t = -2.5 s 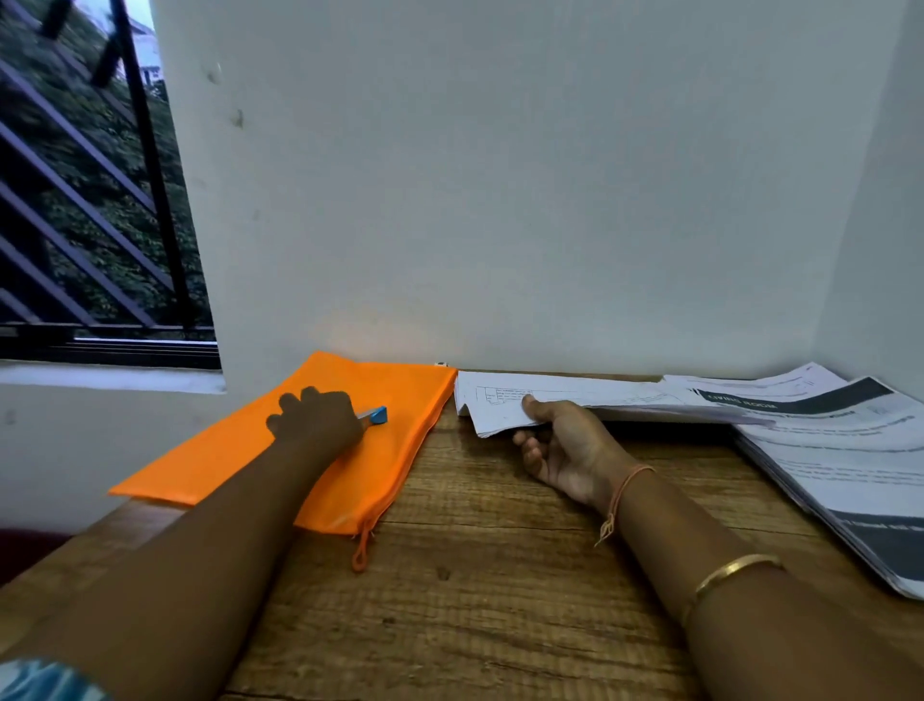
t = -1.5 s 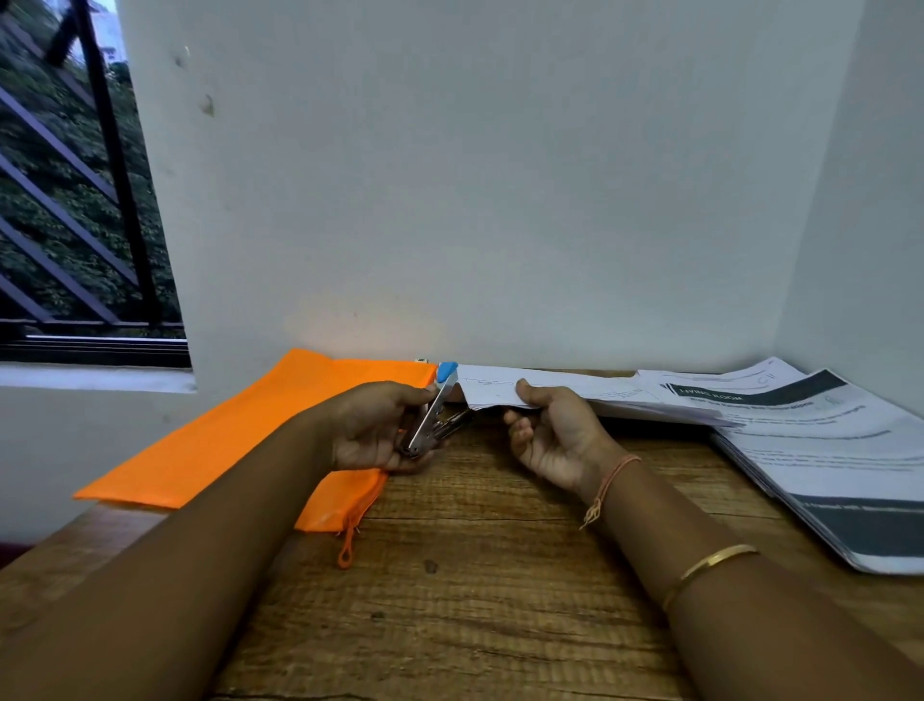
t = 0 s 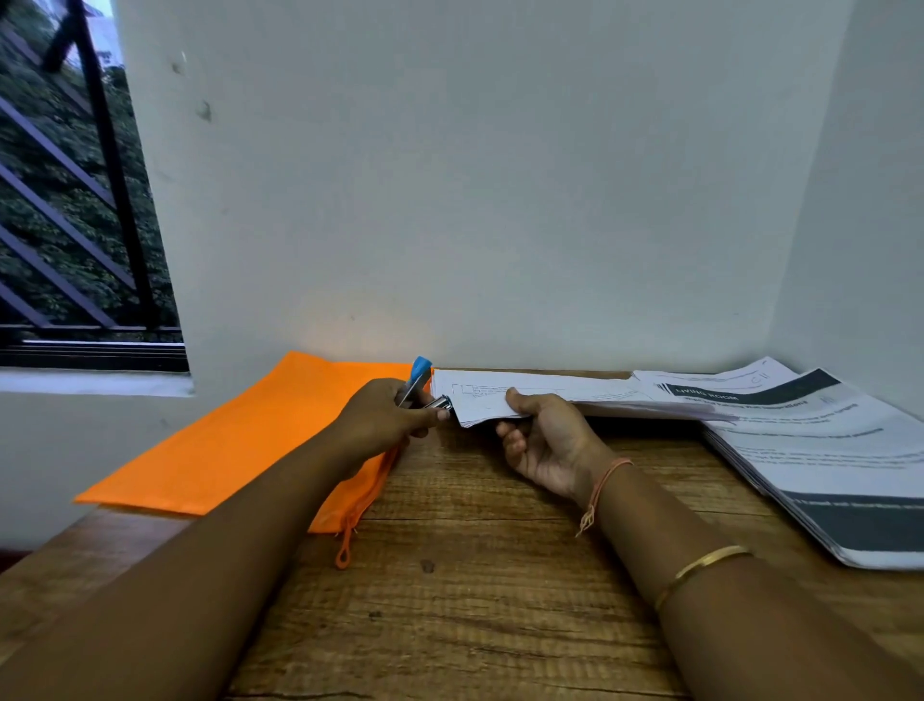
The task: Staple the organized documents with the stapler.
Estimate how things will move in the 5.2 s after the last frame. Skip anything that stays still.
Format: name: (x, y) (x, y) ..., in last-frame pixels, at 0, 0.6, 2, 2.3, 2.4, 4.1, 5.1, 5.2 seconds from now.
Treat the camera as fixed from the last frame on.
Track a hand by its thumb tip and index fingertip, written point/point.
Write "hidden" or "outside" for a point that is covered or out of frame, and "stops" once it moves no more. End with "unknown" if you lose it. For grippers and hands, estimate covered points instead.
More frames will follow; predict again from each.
silver and blue stapler: (414, 387) (429, 391) (437, 422) (438, 422) (438, 423) (402, 416) (320, 436) (320, 436)
left hand: (447, 411)/(436, 411) (453, 402)/(443, 398) (461, 385)/(470, 412) (470, 378)/(481, 414) (471, 382)/(481, 416) (442, 369)/(441, 401) (457, 414)/(462, 415) (453, 416)/(458, 417)
right hand: (502, 396)/(491, 406) (500, 398)/(490, 409) (488, 407)/(479, 421) (482, 407)/(482, 433) (481, 407)/(482, 434) (501, 385)/(467, 411) (491, 369)/(441, 430) (464, 376)/(447, 445)

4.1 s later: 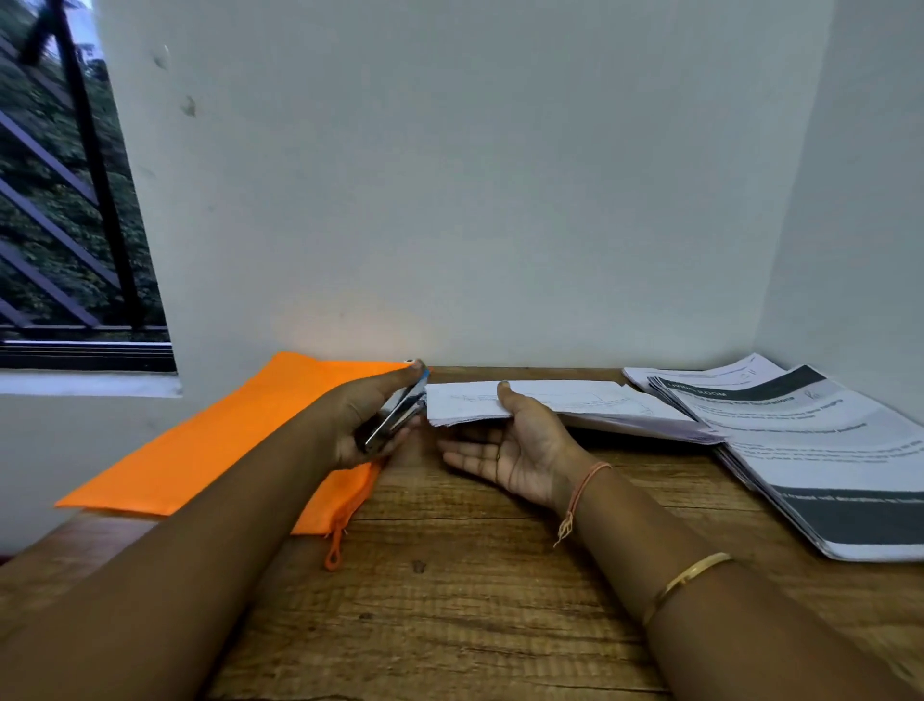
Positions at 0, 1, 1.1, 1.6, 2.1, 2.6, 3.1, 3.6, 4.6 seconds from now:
silver and blue stapler: (393, 415) (310, 433) stops
paper stack with printed table: (563, 402) (549, 398) (550, 397) (528, 403) (549, 434) (511, 444) (520, 415) (502, 413) (493, 412)
left hand: (432, 367)/(432, 400) (449, 413)/(453, 414) (444, 415)/(450, 416) (408, 401)/(410, 392) (457, 425)/(462, 417) (510, 462)/(486, 395) (480, 465)/(469, 427) (483, 468)/(456, 424) (547, 469)/(549, 403)
right hand: (492, 384)/(458, 409) (483, 368)/(433, 429) (455, 375)/(438, 444) (554, 468)/(553, 450) (439, 428)/(448, 453) (567, 440)/(583, 421) (583, 416)/(584, 395) (545, 437)/(564, 400) (565, 414)/(566, 414)

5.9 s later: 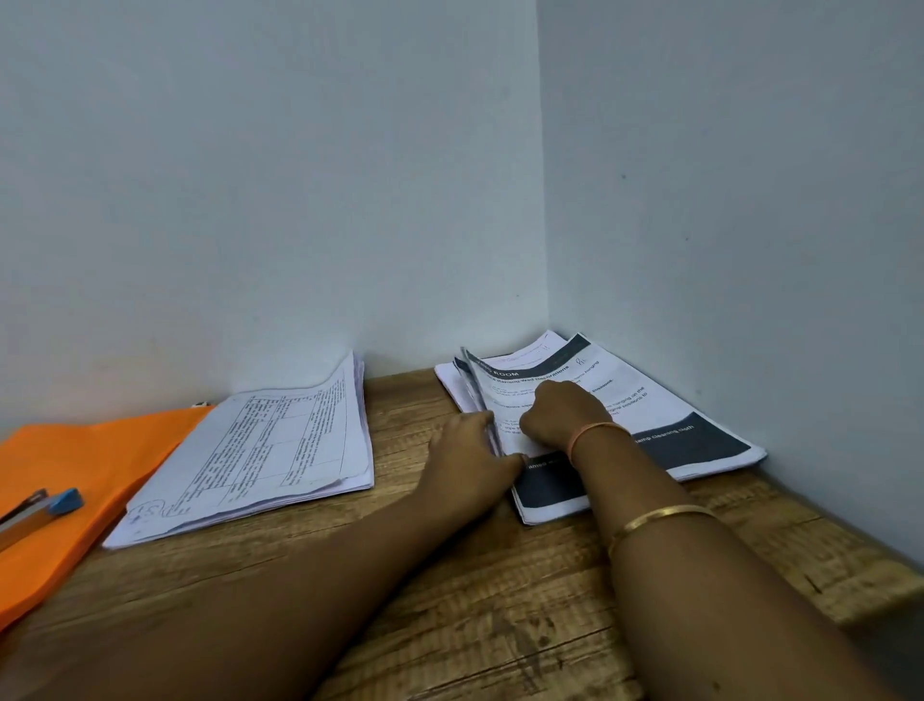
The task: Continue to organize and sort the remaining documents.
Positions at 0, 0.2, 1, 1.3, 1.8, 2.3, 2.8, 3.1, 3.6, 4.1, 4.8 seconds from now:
stack of dark-banded sheets: (599, 422) (601, 424) (605, 423) (547, 429) (394, 407) (308, 456) (311, 505) (286, 510) (297, 506) (299, 511) (286, 520)
Living Room sheet: (606, 416) (607, 418) (608, 417) (540, 429) (373, 405) (263, 461) (256, 515) (211, 528) (215, 524) (208, 526) (199, 500)
left hand: (520, 449)/(501, 413) (517, 455)/(511, 404) (518, 456)/(523, 402) (488, 433)/(490, 407) (305, 418)/(316, 391) (197, 429)/(218, 435) (191, 480)/(166, 481) (174, 483)/(156, 488) (187, 475)/(188, 468) (161, 447)/(142, 402) (170, 440)/(152, 415)
right hand: (534, 411)/(538, 404) (530, 405)/(540, 403) (521, 389)/(525, 401) (471, 367)/(478, 395) (437, 386)/(458, 352) (386, 404)/(378, 403) (382, 428)/(396, 428) (361, 443)/(365, 446) (343, 434)/(341, 435) (355, 428)/(372, 421) (401, 436)/(377, 438)

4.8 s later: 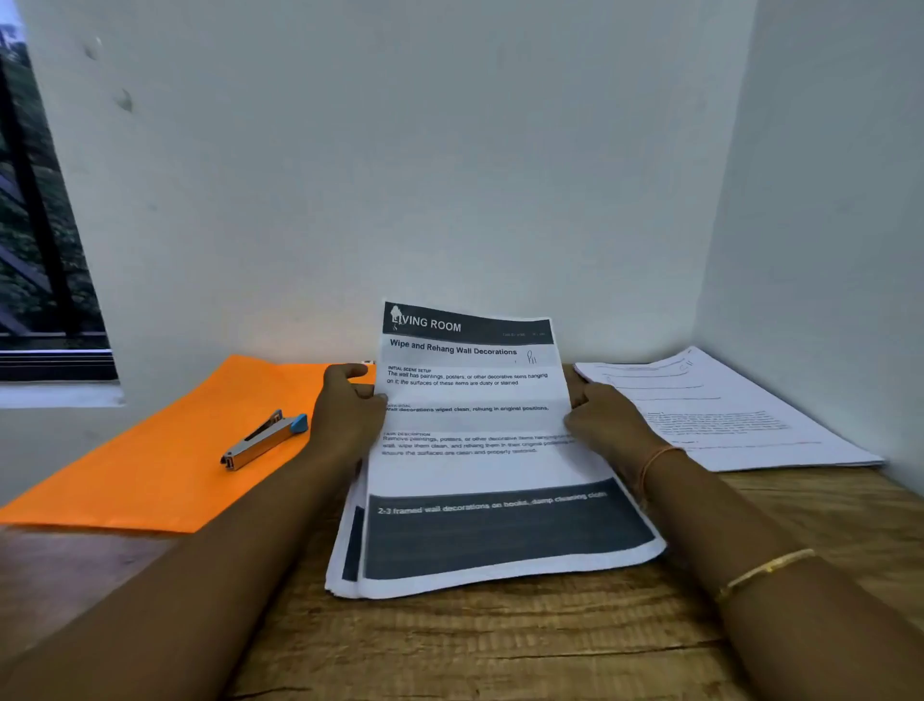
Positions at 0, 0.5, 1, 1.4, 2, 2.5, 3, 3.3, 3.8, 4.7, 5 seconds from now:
Living Room sheet: (484, 441) (639, 460) (671, 466) (734, 471) (734, 471) (734, 471) (734, 471) (734, 471) hidden hidden hidden
Dressing Table metal tools sheet: hidden (464, 472) (464, 472) (465, 471) (441, 446) (463, 384) (627, 434) (671, 455) (676, 460) (737, 473) (737, 473)
Dressing Table powder compact sheet: hidden hidden hidden hidden (466, 470) (466, 470) (466, 470) (466, 470) (466, 470) (455, 466) (446, 425)
left hand: (383, 387)/(365, 364) (415, 427)/(409, 394) (409, 435)/(368, 404) (400, 432)/(365, 404) (365, 372)/(356, 381) (371, 349)/(361, 350) (395, 384)/(404, 384) (398, 390)/(400, 393) (399, 426)/(388, 412) (371, 402)/(363, 400) (354, 361)/(351, 362)
right hand: (580, 421)/(558, 419) (692, 411)/(685, 405) (641, 393)/(663, 381) (529, 437)/(546, 424) (548, 397)/(535, 373) (556, 406)/(543, 369) (699, 398)/(697, 390) (726, 424)/(733, 414) (728, 429)/(759, 415) (572, 409)/(552, 364) (581, 385)/(576, 378)

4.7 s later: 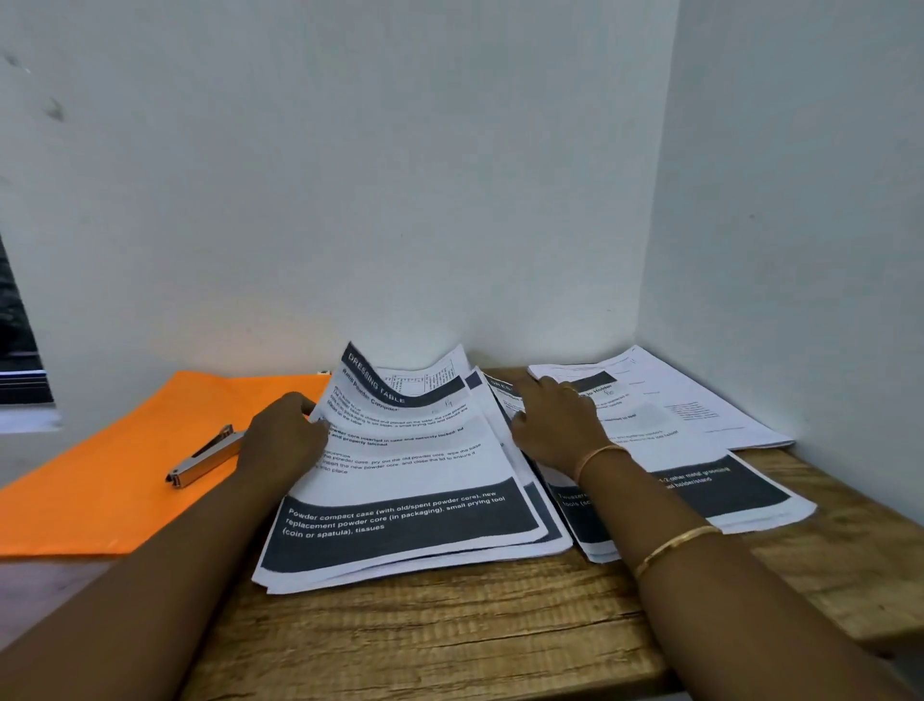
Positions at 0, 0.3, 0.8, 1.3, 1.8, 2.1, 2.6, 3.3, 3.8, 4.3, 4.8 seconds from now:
Dressing Table powder compact sheet: (407, 470) (395, 430) (404, 403) (427, 416) (546, 442) (616, 459) (613, 452) (635, 459) stops
Kitchen range hood sheet: hidden hidden hidden hidden (407, 473) (407, 473) (407, 473) (409, 469) (406, 402) (419, 408) (505, 402)
left hand: (325, 412)/(318, 411) (306, 372)/(304, 374) (311, 361)/(306, 365) (340, 368)/(338, 368) (369, 423)/(370, 415) (352, 434)/(338, 416) (343, 439)/(319, 407) (325, 414)/(319, 413) (308, 365)/(305, 364) (319, 365)/(316, 365) (347, 379)/(351, 379)
right hand: (523, 410)/(503, 368) (529, 386)/(526, 381) (500, 377)/(494, 380) (508, 402)/(486, 389) (606, 399)/(607, 400) (655, 418)/(664, 406) (657, 422)/(678, 408) (620, 400)/(630, 387) (519, 376)/(516, 371) (518, 359)/(493, 380) (589, 396)/(578, 395)

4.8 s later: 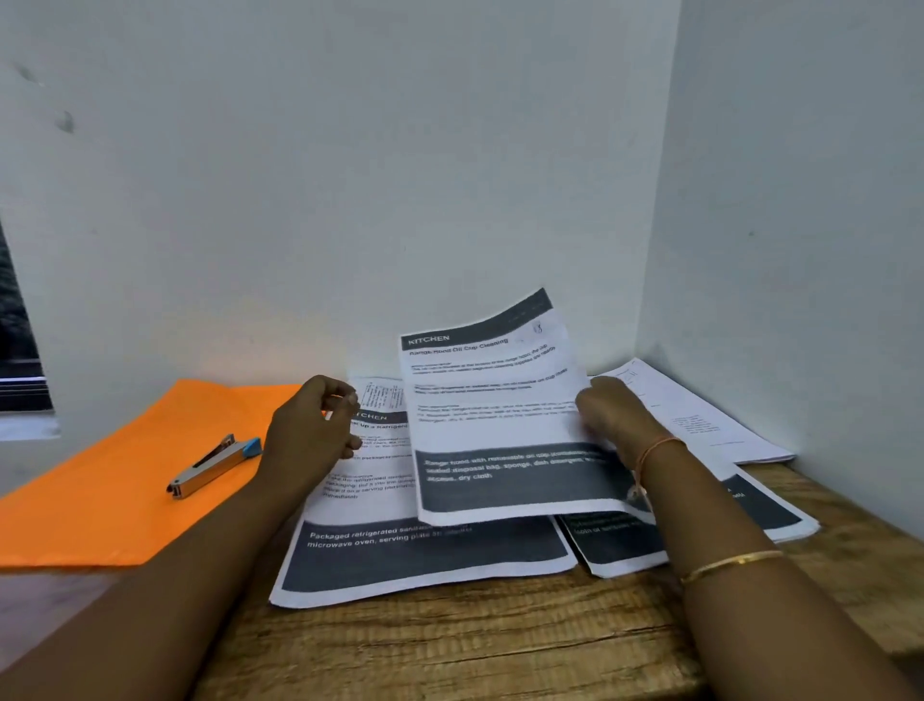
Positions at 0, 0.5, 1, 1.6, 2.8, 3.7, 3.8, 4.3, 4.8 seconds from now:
Kitchen range hood sheet: (505, 415) (612, 459) (610, 466) (633, 530) (633, 530) (633, 530) (633, 530) (633, 530) hidden
Kitchen sandwich sheet: (390, 513) (390, 513) (390, 513) (390, 513) (416, 419) (527, 361) (549, 376) (605, 439) (627, 468)
left hand: (348, 391)/(352, 390) (357, 410)/(361, 409) (356, 450)/(347, 426) (354, 457)/(320, 422) (330, 374)/(324, 376) (371, 417)/(364, 405) (369, 417)/(360, 400) (365, 427)/(340, 384) (363, 452)/(347, 417)
right hand: (589, 409)/(578, 408) (663, 422)/(662, 413) (659, 435)/(678, 421) (507, 428)/(505, 425) (503, 405)/(499, 397) (594, 415)/(575, 403) (609, 419)/(590, 412) (674, 410)/(677, 406) (667, 430)/(677, 420)

